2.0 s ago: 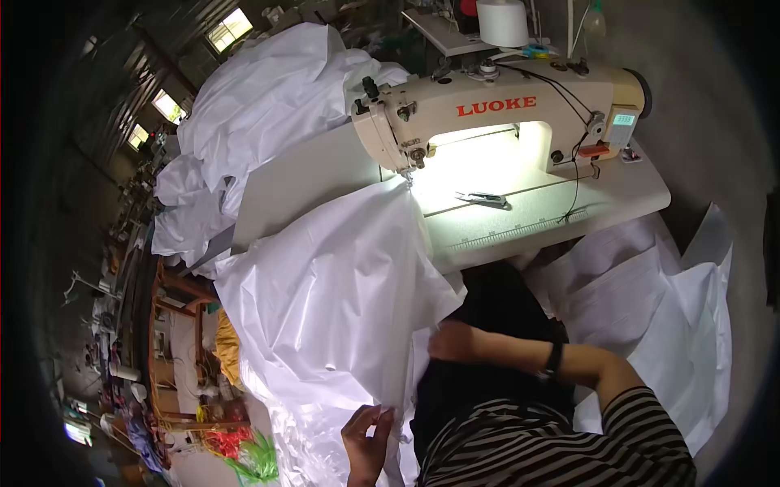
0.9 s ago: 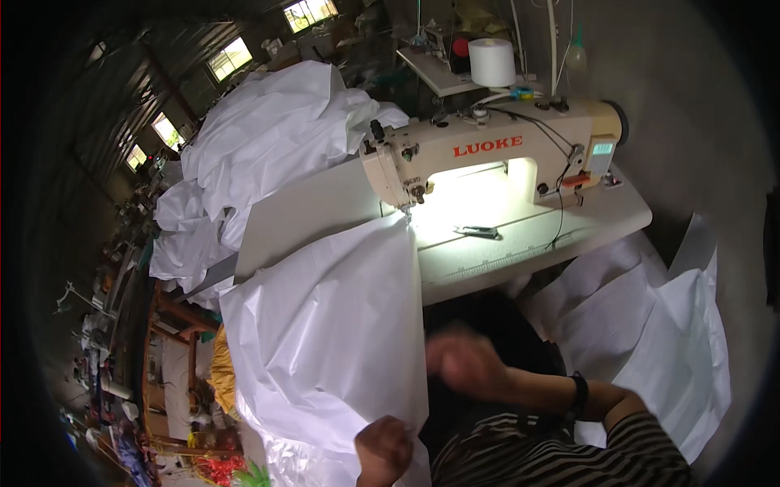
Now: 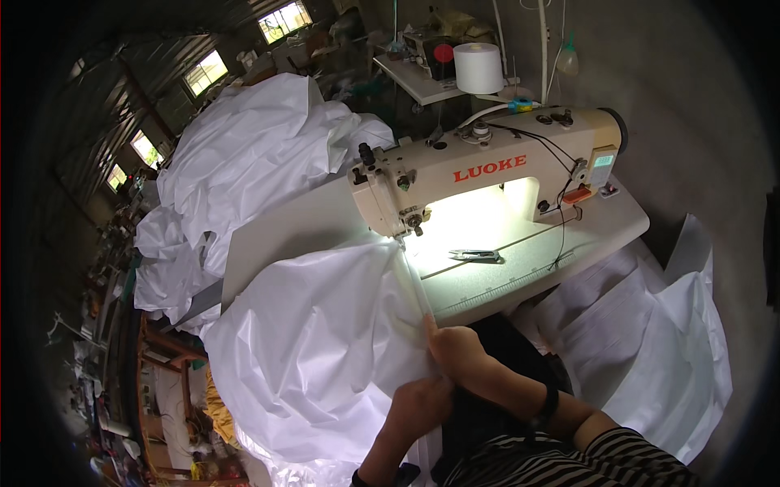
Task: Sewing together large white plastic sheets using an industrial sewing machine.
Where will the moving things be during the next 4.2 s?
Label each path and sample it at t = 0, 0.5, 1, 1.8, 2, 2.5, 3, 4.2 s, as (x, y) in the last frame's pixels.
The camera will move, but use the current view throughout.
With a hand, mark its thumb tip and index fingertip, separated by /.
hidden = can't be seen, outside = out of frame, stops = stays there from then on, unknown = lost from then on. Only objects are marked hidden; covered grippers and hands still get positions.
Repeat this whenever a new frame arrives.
large white plastic sheet: (327, 353) (317, 339) (305, 343) (330, 321) (332, 319) (328, 335) (340, 343) (335, 352)
left hand: (446, 394)/(443, 394) (417, 329)/(419, 319) (378, 246)/(374, 234) (319, 269)/(310, 252) (332, 261)/(324, 241) (333, 346)/(311, 325) (293, 356)/(285, 334) (374, 459)/(369, 451)
right hand: (440, 343)/(434, 312) (417, 291)/(414, 271) (427, 305)/(417, 281) (415, 296)/(409, 275) (417, 296)/(413, 275) (428, 388)/(428, 377) (483, 377)/(483, 380) (431, 453)/(430, 450)

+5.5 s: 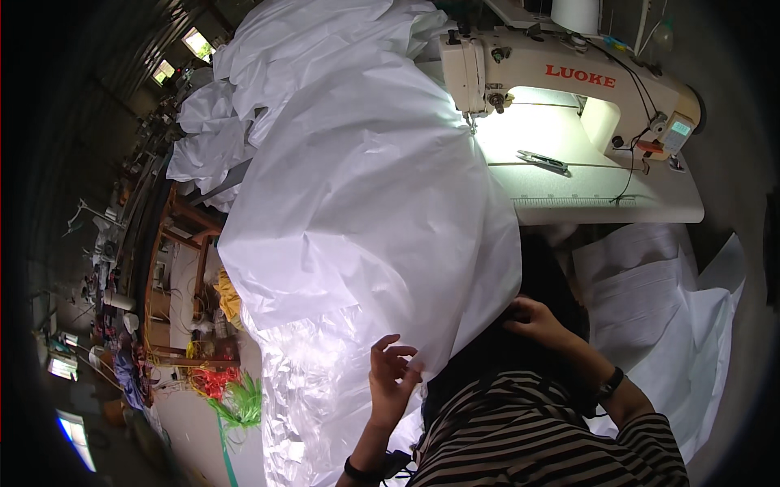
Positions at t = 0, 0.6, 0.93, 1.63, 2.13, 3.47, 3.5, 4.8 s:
large white plastic sheet: (366, 237) (364, 233) (367, 235) (365, 202) (372, 185) (367, 190) (364, 190) (381, 199)
left hand: (415, 362)/(395, 338) (411, 361)/(406, 354) (432, 378)/(432, 374) (471, 382)/(475, 374) (457, 377)/(461, 368) (483, 293)/(480, 288) (481, 290)/(477, 285) (315, 244)/(297, 235)
right hand: (506, 326)/(503, 308) (475, 361)/(471, 350) (466, 421)/(464, 411) (473, 272)/(456, 276) (445, 232)/(432, 226) (484, 202)/(480, 172) (482, 201)/(479, 171) (486, 226)/(486, 199)

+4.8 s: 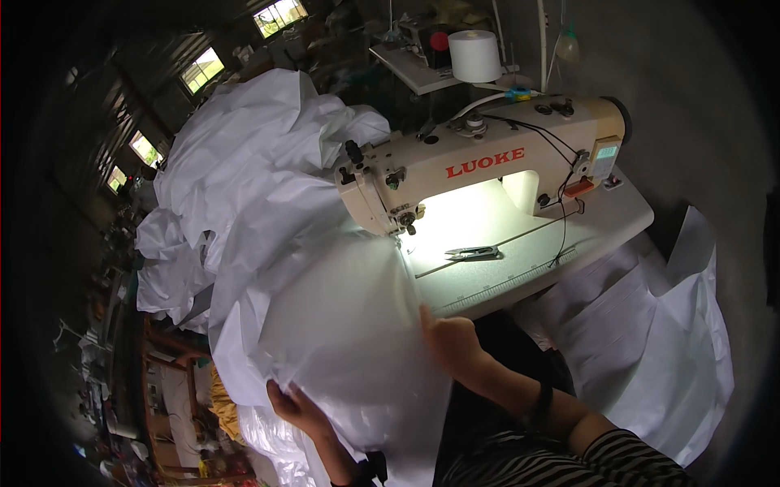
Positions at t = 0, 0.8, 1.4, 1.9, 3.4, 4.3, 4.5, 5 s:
large white plastic sheet: (331, 335) (321, 325) (312, 335) (316, 339) (328, 338) (314, 338) (304, 338) (312, 326)
left hand: (287, 385)/(269, 379) (282, 294)/(278, 300) (434, 378)/(399, 351) (418, 431)/(417, 421) (449, 444)/(457, 423) (458, 418)/(454, 415) (356, 371)/(341, 349) (196, 390)/(201, 374)
right hand: (435, 329)/(427, 304) (412, 290)/(404, 267) (425, 292)/(411, 264) (434, 362)/(427, 357) (466, 424)/(465, 392) (443, 375)/(439, 367) (446, 370)/(441, 368) (446, 370)/(442, 369)

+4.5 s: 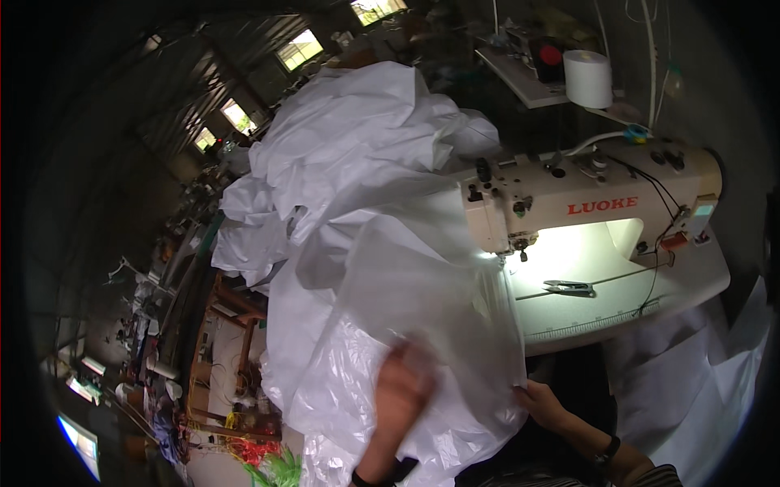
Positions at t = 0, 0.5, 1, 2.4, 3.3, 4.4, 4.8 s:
large white plastic sheet: (390, 335) (405, 327) (414, 362) (408, 355) (408, 352) (405, 344) (405, 343)
left hand: (434, 377)/(427, 355) (274, 368)/(284, 354) (515, 476)/(518, 470) (492, 304)/(503, 277) (496, 299)/(505, 281) (497, 296)/(502, 278) (490, 288)/(498, 272)
right hand: (513, 392)/(509, 389) (513, 392)/(509, 390) (523, 392)/(516, 389) (518, 299)/(525, 300) (520, 312)/(517, 299) (520, 308)/(512, 291) (517, 309)/(509, 286)

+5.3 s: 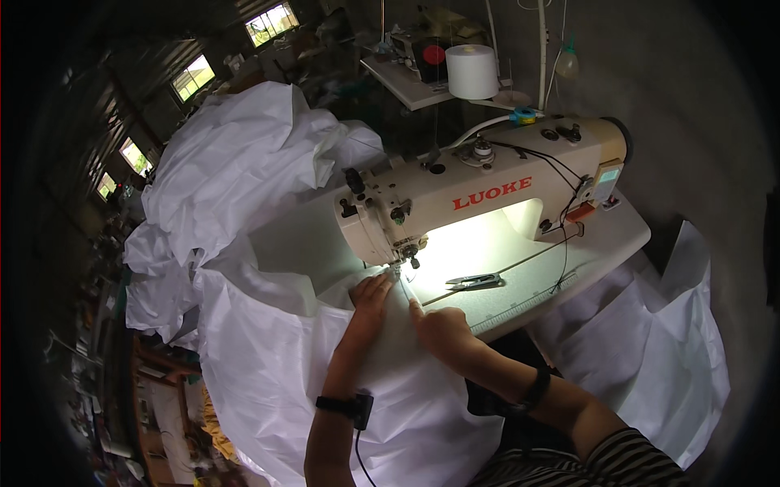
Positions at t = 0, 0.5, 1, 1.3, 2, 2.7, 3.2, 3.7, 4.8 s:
large white plastic sheet: (319, 371) (321, 365) (345, 376) (332, 386) (328, 394) (327, 395) (327, 402) (335, 403) (315, 358)
left hand: (381, 299)/(391, 282) (374, 291)/(383, 273) (404, 423)/(409, 413) (425, 467)/(413, 438) (350, 473)/(346, 468) (403, 485)/(400, 483) outside outside (436, 402)/(434, 402)
right hand: (428, 322)/(414, 300) (421, 317)/(412, 296) (481, 406)/(480, 394) outside/(423, 470) (425, 435)/(427, 428) (458, 483)/(455, 474) outside/(468, 482) outside (426, 342)/(420, 316)

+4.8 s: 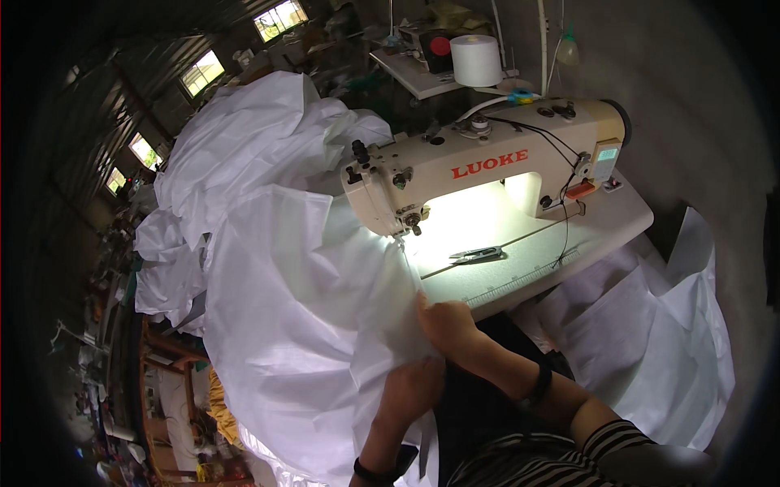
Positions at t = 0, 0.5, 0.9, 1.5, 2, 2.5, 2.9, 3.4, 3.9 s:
large white plastic sheet: (319, 329) (319, 325) (326, 337) (344, 344) (347, 345) (356, 351) (355, 348) (347, 349) (331, 339)
left hand: (437, 375)/(435, 374) (417, 330)/(411, 310) (449, 428)/(426, 396) (353, 411)/(344, 402) (436, 446)/(431, 440) (444, 444)/(436, 438) (448, 443)/(443, 443) (465, 447)/(467, 437) (473, 440)/(467, 444)
right hand: (430, 317)/(424, 291) (416, 282)/(420, 273) (437, 415)/(435, 404) (487, 388)/(480, 369) (473, 449)/(478, 443) (468, 477)/(470, 469) (491, 436)/(487, 428) (475, 470)/(488, 462) (434, 334)/(429, 321)

